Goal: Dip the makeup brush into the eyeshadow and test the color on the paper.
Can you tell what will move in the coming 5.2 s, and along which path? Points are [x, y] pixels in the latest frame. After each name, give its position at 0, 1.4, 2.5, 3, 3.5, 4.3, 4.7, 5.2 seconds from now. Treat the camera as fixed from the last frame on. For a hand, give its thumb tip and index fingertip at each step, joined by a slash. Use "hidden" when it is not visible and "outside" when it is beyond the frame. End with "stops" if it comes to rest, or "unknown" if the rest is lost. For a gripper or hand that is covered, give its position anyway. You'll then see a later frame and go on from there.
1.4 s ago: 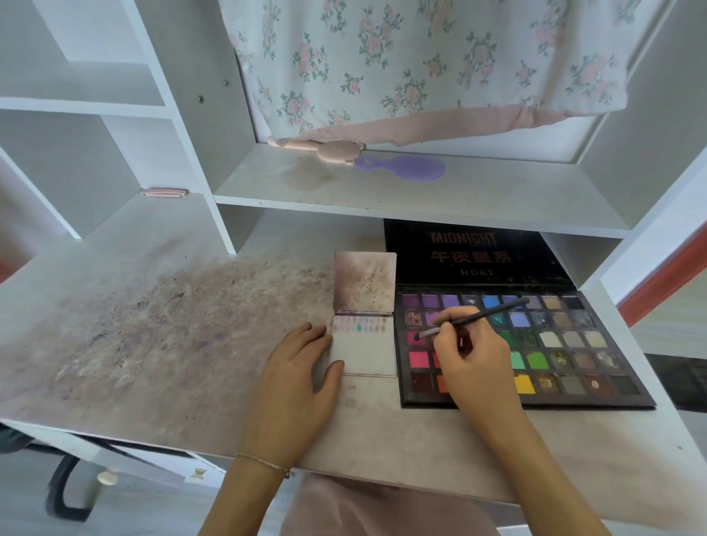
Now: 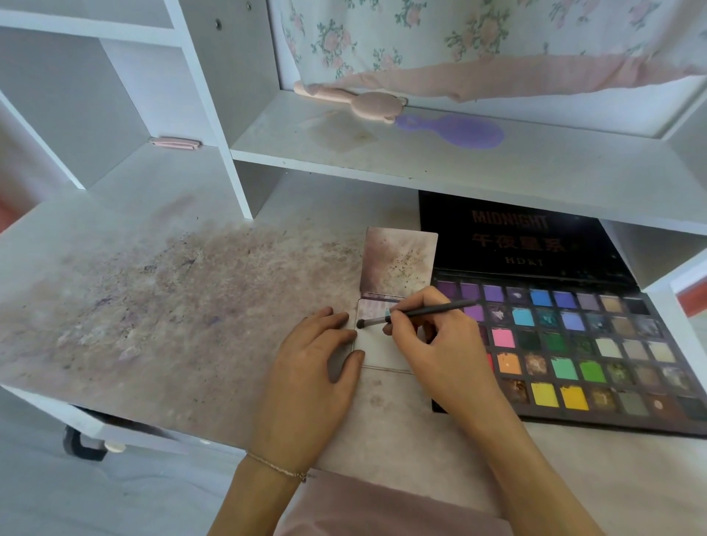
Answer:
black makeup brush: [418, 312] [572, 327] [552, 335] [484, 327] [424, 325] [422, 325] [422, 328] [446, 316]
right hand: [386, 313]/[391, 319] [523, 303]/[515, 304] [505, 326]/[501, 335] [445, 321]/[441, 324] [393, 324]/[389, 325] [390, 324]/[387, 326] [390, 326]/[387, 327] [414, 305]/[403, 292]

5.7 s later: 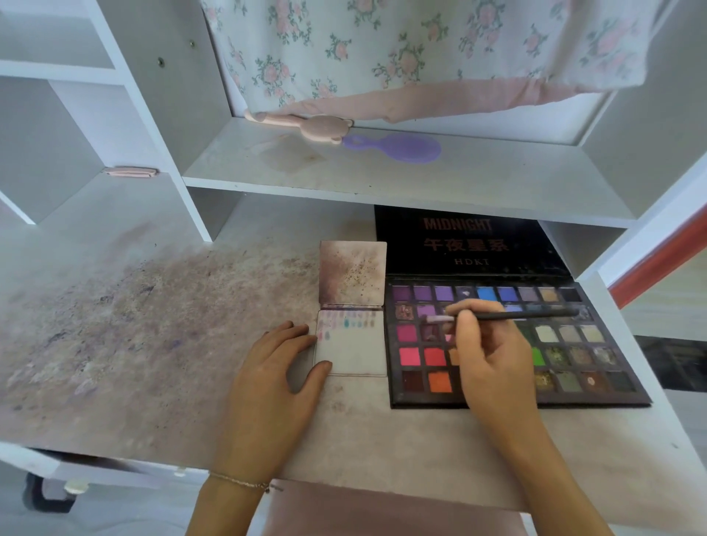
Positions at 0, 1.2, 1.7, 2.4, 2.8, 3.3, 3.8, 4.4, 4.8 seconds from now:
black makeup brush: [495, 316] [520, 328] [392, 323] [381, 328] [381, 326] [446, 322] [560, 321] [545, 322] [499, 327]
right hand: [461, 311]/[442, 314] [477, 321]/[477, 322] [364, 320]/[364, 326] [354, 327]/[355, 331] [354, 326]/[351, 328] [409, 311]/[398, 303] [520, 318]/[513, 327] [506, 321]/[497, 323] [456, 326]/[460, 331]

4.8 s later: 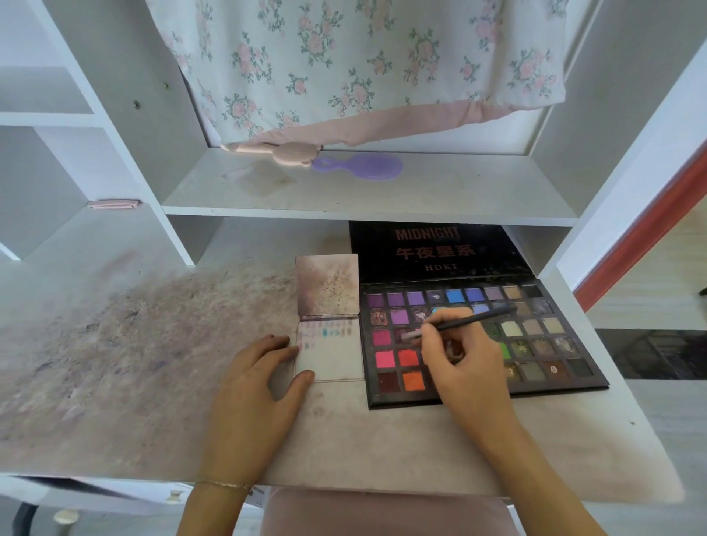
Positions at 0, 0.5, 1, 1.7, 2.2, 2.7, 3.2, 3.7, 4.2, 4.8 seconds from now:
black makeup brush: [457, 323] [365, 325] [361, 328] [371, 320] [429, 329] [536, 325] [523, 316] [522, 320] [408, 322] [362, 329]
right hand: [421, 325]/[422, 329] [339, 324]/[339, 330] [336, 328]/[335, 333] [346, 315]/[339, 309] [393, 319]/[383, 316] [498, 318]/[490, 312] [488, 319]/[481, 328] [486, 323]/[479, 324] [377, 328]/[372, 331] [333, 333]/[332, 335]

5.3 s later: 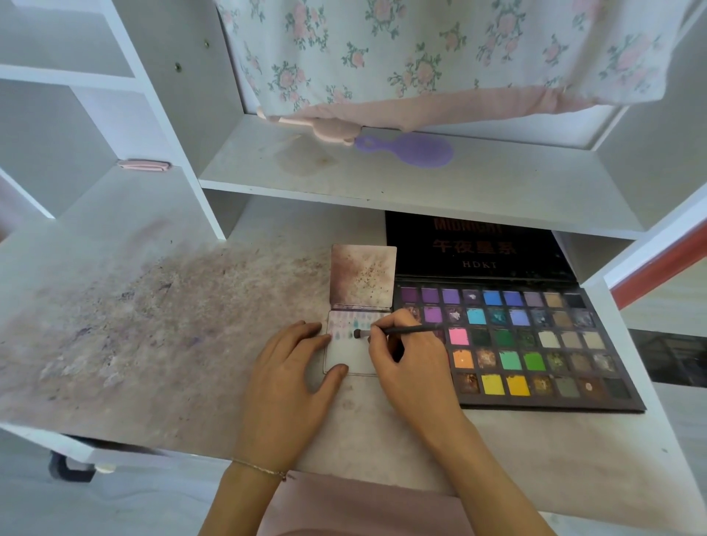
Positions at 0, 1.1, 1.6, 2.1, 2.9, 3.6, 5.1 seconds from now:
black makeup brush: [398, 329] [487, 347] [599, 357] [585, 356] [525, 349] [413, 325] [411, 326]
right hand: [368, 329]/[369, 333] [448, 326]/[440, 319] [557, 337]/[551, 328] [545, 342]/[537, 335] [480, 338]/[483, 342] [387, 323]/[382, 324] [386, 329]/[379, 332]

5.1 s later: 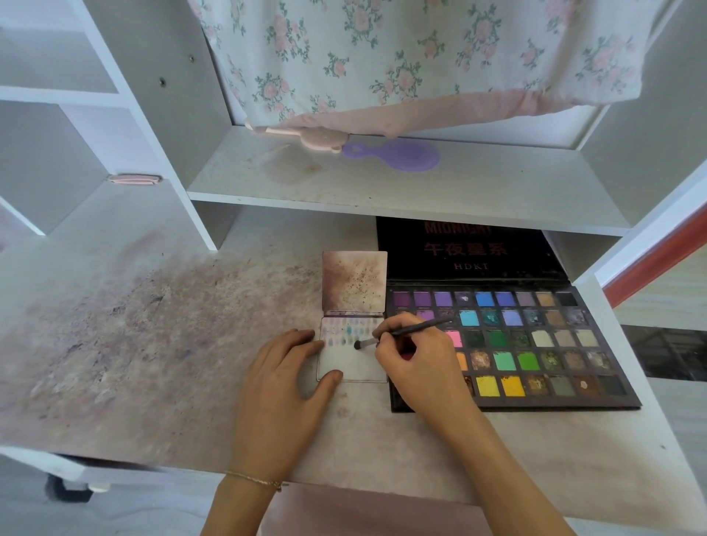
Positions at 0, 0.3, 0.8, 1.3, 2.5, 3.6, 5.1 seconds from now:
black makeup brush: [403, 330] [464, 330] [582, 360] [603, 367] [424, 334] [410, 339] [613, 355]
left hand: [336, 371]/[325, 341] [337, 371]/[323, 341] [336, 373]/[320, 342] [336, 373]/[323, 342] [337, 374]/[323, 343] [341, 371]/[322, 344] [391, 337]/[357, 291]
right hand: [378, 334]/[371, 337] [432, 317]/[418, 307] [546, 338]/[548, 331] [566, 349]/[564, 344] [397, 332]/[395, 333] [385, 337]/[381, 338] [569, 337]/[568, 328]

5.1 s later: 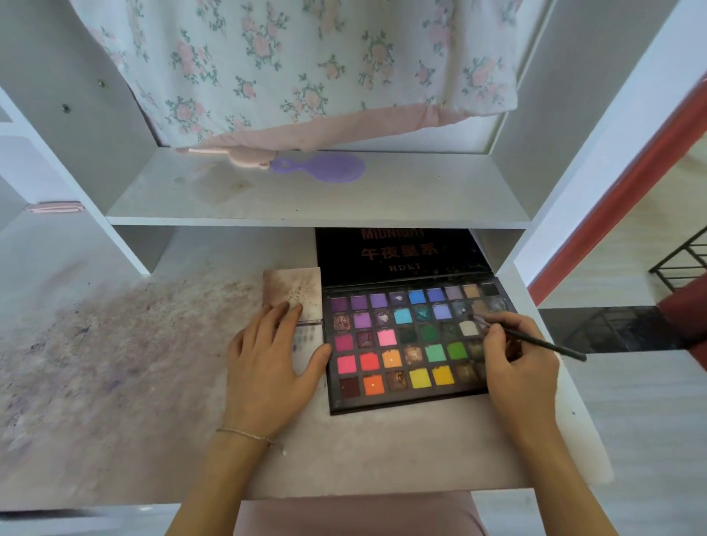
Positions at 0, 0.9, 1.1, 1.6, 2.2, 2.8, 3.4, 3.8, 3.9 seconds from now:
black makeup brush: [524, 337] [540, 331] [545, 333] [406, 334] [346, 334] [346, 337] [345, 338] [371, 337] [385, 338]
left hand: [327, 343]/[298, 303] [324, 355]/[303, 309] [325, 356]/[302, 309] [310, 355]/[285, 303] [300, 367]/[265, 304] stops
right hand: [490, 325]/[484, 317] [507, 324]/[501, 324] [512, 324]/[506, 324] [373, 331]/[372, 336] [320, 334]/[318, 341] [320, 339]/[318, 343] [319, 339]/[317, 343] [341, 331]/[331, 325] [353, 330]/[342, 324]

